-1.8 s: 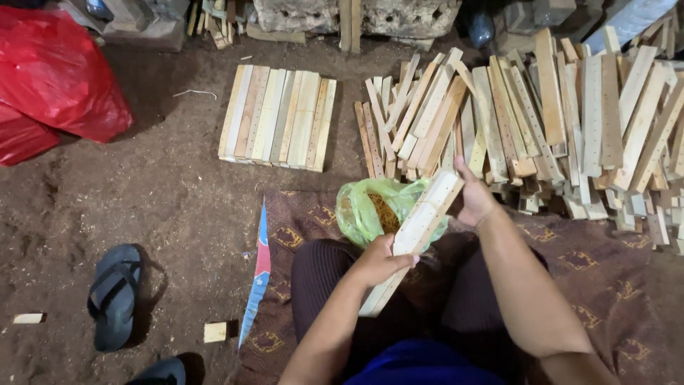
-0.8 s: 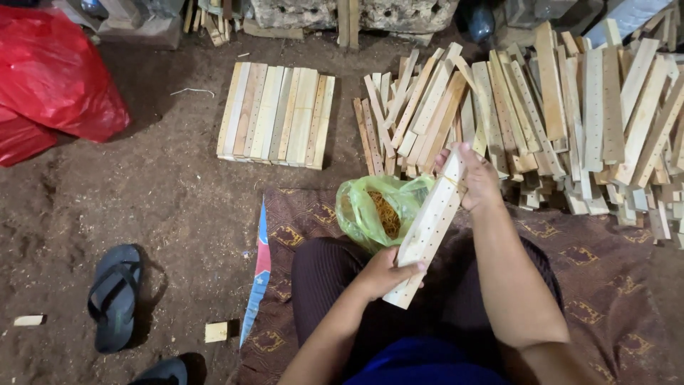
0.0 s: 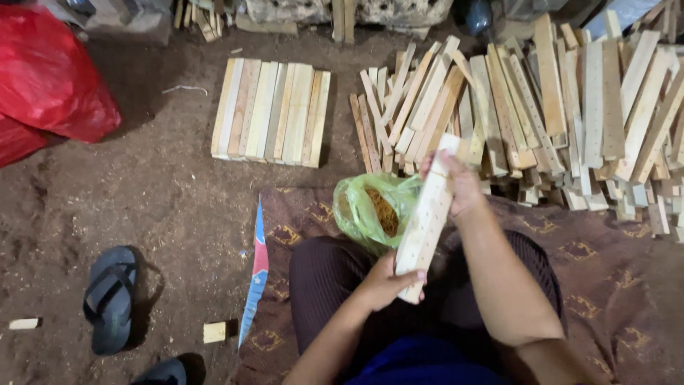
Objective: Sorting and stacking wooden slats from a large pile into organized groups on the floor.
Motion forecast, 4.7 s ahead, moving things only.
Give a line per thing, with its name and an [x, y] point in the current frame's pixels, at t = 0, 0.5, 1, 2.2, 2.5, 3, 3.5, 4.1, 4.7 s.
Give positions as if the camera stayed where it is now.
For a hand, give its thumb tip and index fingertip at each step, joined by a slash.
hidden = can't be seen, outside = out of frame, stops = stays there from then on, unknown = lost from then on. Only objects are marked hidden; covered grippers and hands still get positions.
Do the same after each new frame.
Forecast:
banded bundle of drilled wooden slats: [429, 216] [431, 210] [427, 214] [420, 207] [423, 206] [404, 193] [345, 129] [310, 111] [311, 111]
left hand: [419, 277]/[420, 261] [423, 273]/[426, 256] [423, 268]/[418, 258] [427, 260]/[420, 250] [440, 257]/[418, 246] [427, 241]/[408, 234] [342, 181]/[336, 185] [311, 164]/[302, 171] [306, 165]/[295, 170]
right hand: [441, 153]/[434, 154] [435, 158]/[423, 156] [443, 150]/[424, 156] [440, 187]/[411, 195] [429, 196]/[420, 201] [406, 206]/[407, 204] [347, 143]/[358, 138] [314, 124]/[325, 120] [314, 128]/[328, 124]

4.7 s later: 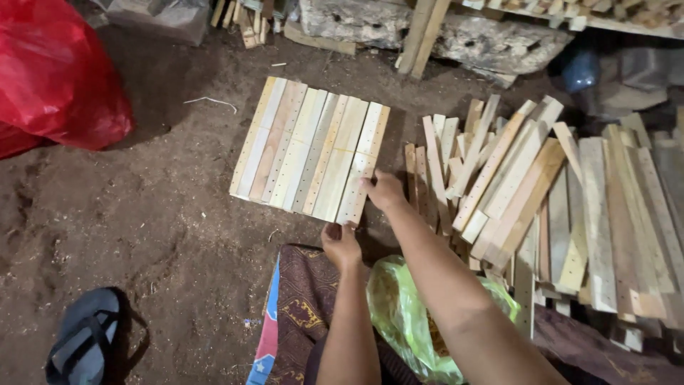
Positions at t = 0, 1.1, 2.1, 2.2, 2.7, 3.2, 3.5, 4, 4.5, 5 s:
banded bundle of drilled wooden slats: [363, 164] [379, 173] stops
second bundle of drilled wooden slats: hidden hidden [472, 312] [473, 322] [490, 338] [526, 364] [542, 369] [510, 369] [507, 373] [495, 365]
left hand: [346, 226]/[331, 226] [444, 324]/[431, 296] [484, 350]/[467, 319] [484, 364]/[470, 339] [502, 370]/[486, 355] outside outside outside outside/[519, 356] outside/[502, 357]
right hand: [363, 180]/[378, 173] [592, 298]/[608, 275] [541, 329]/[559, 320] [534, 322]/[540, 316] outside outside outside outside outside outside

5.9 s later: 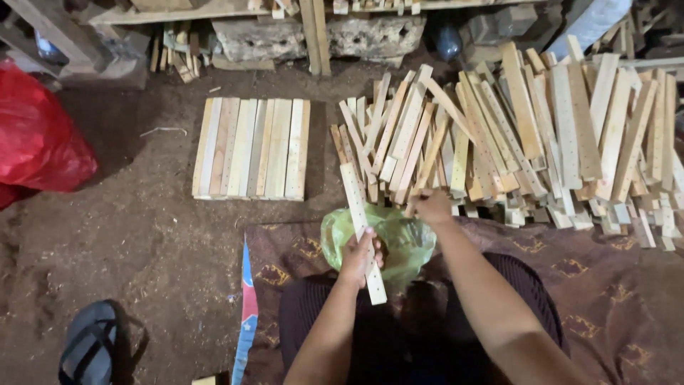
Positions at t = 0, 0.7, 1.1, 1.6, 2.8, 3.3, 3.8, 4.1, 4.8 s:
second bundle of drilled wooden slats: [362, 231] [384, 235] [373, 236] [371, 235] [392, 248] [383, 248] [385, 237] [380, 238] [369, 246]
left hand: [369, 227]/[372, 236] [396, 241]/[390, 244] [384, 243]/[377, 241] [380, 238]/[375, 235] [398, 248]/[398, 245] [399, 253]/[390, 248] [406, 252]/[397, 245] [399, 252]/[390, 246] [378, 237]/[377, 231]
right hand: [413, 199]/[420, 197] [406, 293]/[405, 275] [408, 260]/[405, 249] [442, 140]/[451, 121] [404, 239]/[411, 225] [411, 264]/[410, 238] [401, 296]/[413, 252] [401, 299]/[399, 287] [410, 341]/[411, 272]

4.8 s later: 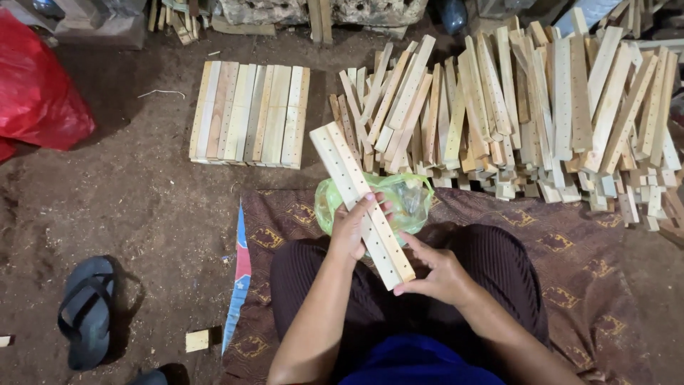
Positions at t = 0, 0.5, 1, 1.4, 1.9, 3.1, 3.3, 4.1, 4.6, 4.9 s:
second bundle of drilled wooden slats: [362, 205] [363, 204] [367, 213] [358, 218] [333, 222] [380, 248] [392, 263] [389, 260] [376, 230] [380, 236]
yellow rubber band: hidden hidden hidden hidden hidden [421, 184] [411, 206] [401, 204] [371, 207] [380, 207]
left hand: [372, 196]/[371, 192] [380, 201]/[377, 191] [384, 210]/[382, 203] [370, 205]/[368, 199] [342, 206]/[339, 199] [398, 256]/[398, 249] [408, 276]/[409, 269] [402, 263]/[403, 254] [392, 226]/[390, 219] [396, 240]/[393, 234]
right hand: [396, 295]/[402, 231] [396, 266]/[394, 238] [391, 278]/[387, 267] [387, 272]/[384, 269] [370, 221]/[370, 212] [423, 193]/[431, 156] [410, 202]/[406, 169] [405, 209]/[419, 164] [432, 188]/[427, 167] [397, 170]/[406, 141]

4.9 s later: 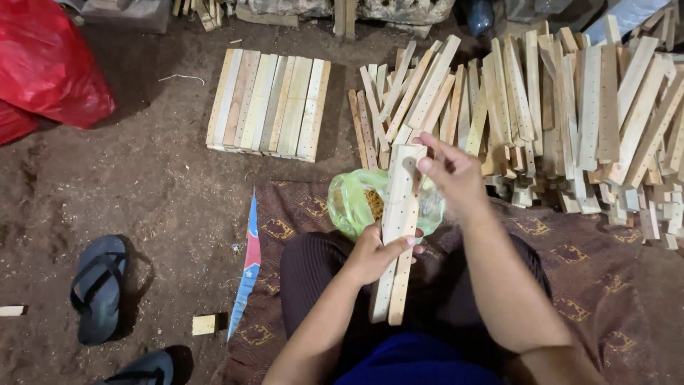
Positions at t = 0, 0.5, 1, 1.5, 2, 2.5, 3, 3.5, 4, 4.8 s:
second bundle of drilled wooden slats: [399, 232] [407, 254] [416, 260] [415, 260] [431, 252] [418, 236] [418, 226] [422, 231] [423, 231] [367, 152]
yellow rubber band: [401, 203] [410, 216] [424, 225] [422, 219] [447, 220] [425, 208] [419, 209] [423, 217] [425, 217] [370, 143]
left hand: [414, 238]/[411, 232] [423, 265]/[424, 251] [434, 276]/[436, 261] [431, 268]/[429, 257] [422, 322]/[427, 305] [417, 297]/[421, 273] [425, 284]/[422, 276] [433, 287]/[429, 279] [427, 287]/[426, 279] [377, 214]/[370, 207]
right hand: [422, 167]/[432, 139] [409, 183]/[409, 164] [420, 188]/[412, 173] [420, 181]/[416, 177] [469, 158]/[449, 146] [441, 172]/[411, 175] [437, 176]/[412, 184] [433, 199]/[415, 209] [428, 201]/[423, 201] [372, 158]/[378, 150]

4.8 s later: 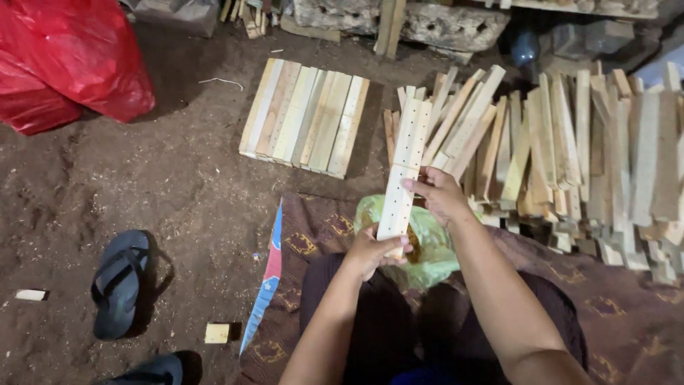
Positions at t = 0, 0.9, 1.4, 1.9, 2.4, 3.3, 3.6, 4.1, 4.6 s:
second bundle of drilled wooden slats: [403, 176] [365, 130] stops
pair of pale wooden slats: hidden hidden hidden [482, 102] [417, 163] [413, 205] [439, 216] [419, 212] [427, 215]
left hand: [406, 240]/[396, 231] [361, 177]/[349, 183] [356, 179]/[348, 181] [355, 177]/[344, 176] [411, 175]/[398, 175] [416, 218]/[412, 214] [434, 227]/[431, 228] [433, 244]/[416, 221] [448, 237]/[442, 235]
right hand: [405, 182]/[411, 173] [371, 135]/[380, 128] [371, 139]/[379, 125] [443, 142]/[468, 132] [412, 220]/[415, 210] [485, 205]/[482, 210] [458, 283]/[451, 276] [434, 304]/[456, 265] [439, 311]/[451, 272]

